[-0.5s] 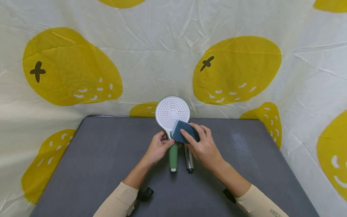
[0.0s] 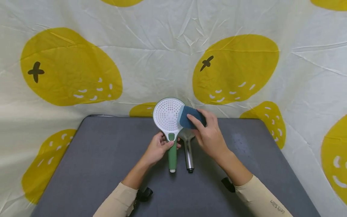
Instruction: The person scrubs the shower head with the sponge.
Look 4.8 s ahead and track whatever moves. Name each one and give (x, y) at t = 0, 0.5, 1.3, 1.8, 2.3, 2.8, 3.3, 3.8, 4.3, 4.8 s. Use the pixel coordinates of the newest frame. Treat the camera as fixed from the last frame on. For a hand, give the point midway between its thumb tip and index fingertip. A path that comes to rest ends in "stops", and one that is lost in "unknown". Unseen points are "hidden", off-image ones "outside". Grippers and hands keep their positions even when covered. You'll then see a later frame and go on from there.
green and white shower head: (171, 130) (172, 128) (175, 133) (168, 130) (171, 132) (178, 135) (178, 133) (178, 131) (169, 135) (176, 131)
blue sponge: (191, 118) (183, 125) (193, 107) (192, 118) (197, 117) (195, 117) (206, 117) (199, 119) (181, 135) (193, 125)
right hand: (194, 123) (188, 130) (197, 114) (197, 120) (204, 121) (199, 122) (211, 121) (203, 126) (186, 141) (197, 132)

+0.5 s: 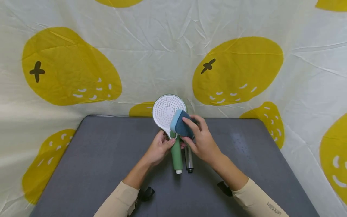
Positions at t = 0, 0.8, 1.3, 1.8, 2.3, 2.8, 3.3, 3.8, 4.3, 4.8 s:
green and white shower head: (171, 127) (174, 132) (167, 130) (170, 131) (177, 135) (176, 132) (176, 130) (168, 135) (175, 130) (168, 136)
blue sponge: (182, 124) (191, 106) (190, 117) (196, 116) (193, 116) (205, 116) (198, 118) (180, 135) (192, 124) (180, 130)
left hand: (179, 133) (181, 137) (173, 136) (172, 135) (173, 140) (172, 137) (173, 136) (170, 134) (171, 135) (174, 134)
right hand: (187, 129) (195, 113) (196, 119) (202, 120) (198, 121) (210, 120) (201, 125) (185, 141) (196, 131) (183, 137)

